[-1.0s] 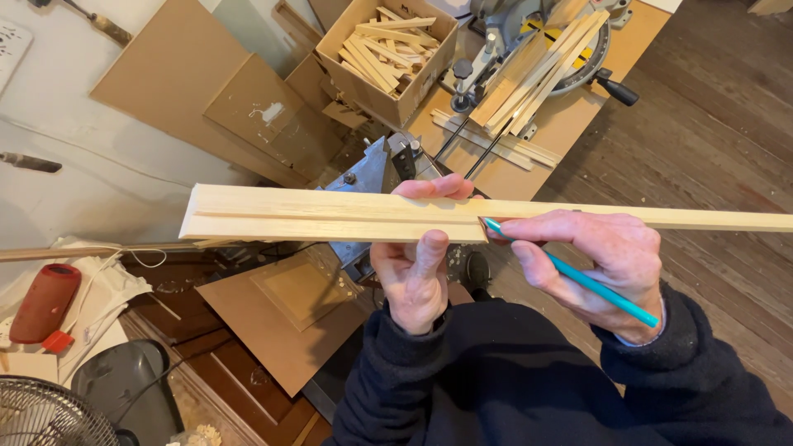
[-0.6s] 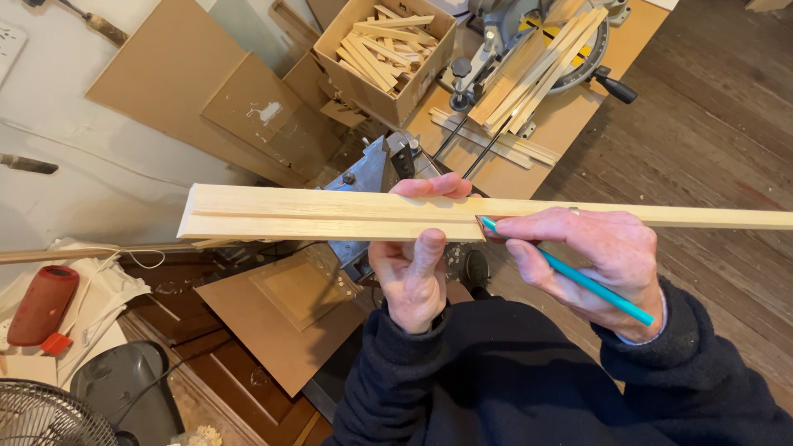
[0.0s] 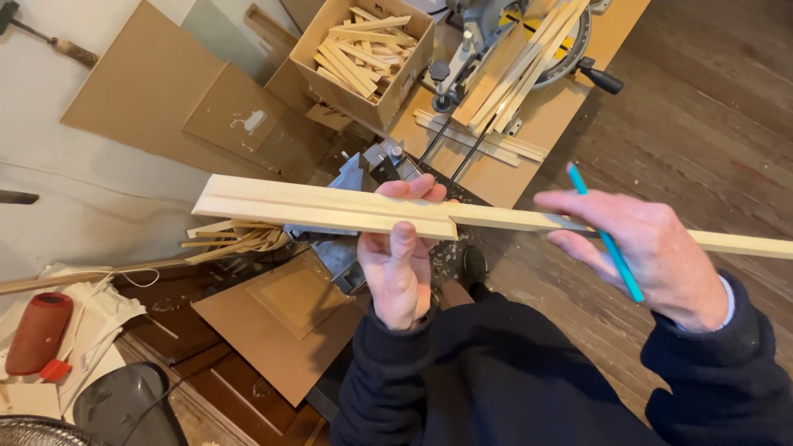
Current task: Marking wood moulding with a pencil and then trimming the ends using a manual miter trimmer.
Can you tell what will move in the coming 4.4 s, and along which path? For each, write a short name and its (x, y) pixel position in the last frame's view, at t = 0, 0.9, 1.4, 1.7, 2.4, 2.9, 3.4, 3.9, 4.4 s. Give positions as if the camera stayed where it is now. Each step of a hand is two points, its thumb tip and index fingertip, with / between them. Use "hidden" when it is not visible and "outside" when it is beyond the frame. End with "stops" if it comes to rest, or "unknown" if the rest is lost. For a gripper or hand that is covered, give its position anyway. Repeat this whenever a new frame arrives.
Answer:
long wood moulding strip: (520, 219) (581, 153) (570, 161) (517, 222) (370, 261) (373, 265) (369, 271) (374, 262) (365, 270)
short mitered wood moulding piece: (325, 217) (456, 184) (454, 172) stops
teal pencil: (605, 235) (656, 181) (646, 181) (570, 199) (469, 201) (470, 219) (470, 236) (460, 231) (450, 241)
left hand: (406, 225)/(405, 186) (477, 202)/(479, 199) (481, 198)/(475, 205) (474, 297)/(467, 286) (340, 296)/(335, 274) (353, 277)/(341, 269) stops
right hand: (555, 243)/(544, 199) (625, 169)/(608, 169) (613, 172)/(602, 169) (545, 210)/(527, 196) (456, 202)/(443, 193) (449, 217)/(447, 206) (449, 218)/(442, 207) (450, 220)/(440, 216) (441, 225)/(428, 214)

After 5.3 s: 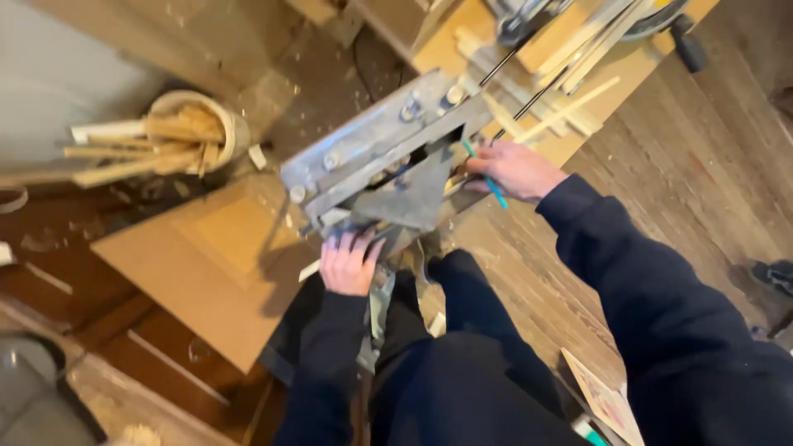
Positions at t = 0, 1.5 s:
long wood moulding strip: (456, 180) (318, 277)
teal pencil: (486, 176) (546, 129)
right hand: (470, 189)/(479, 175) (532, 105)/(531, 112)

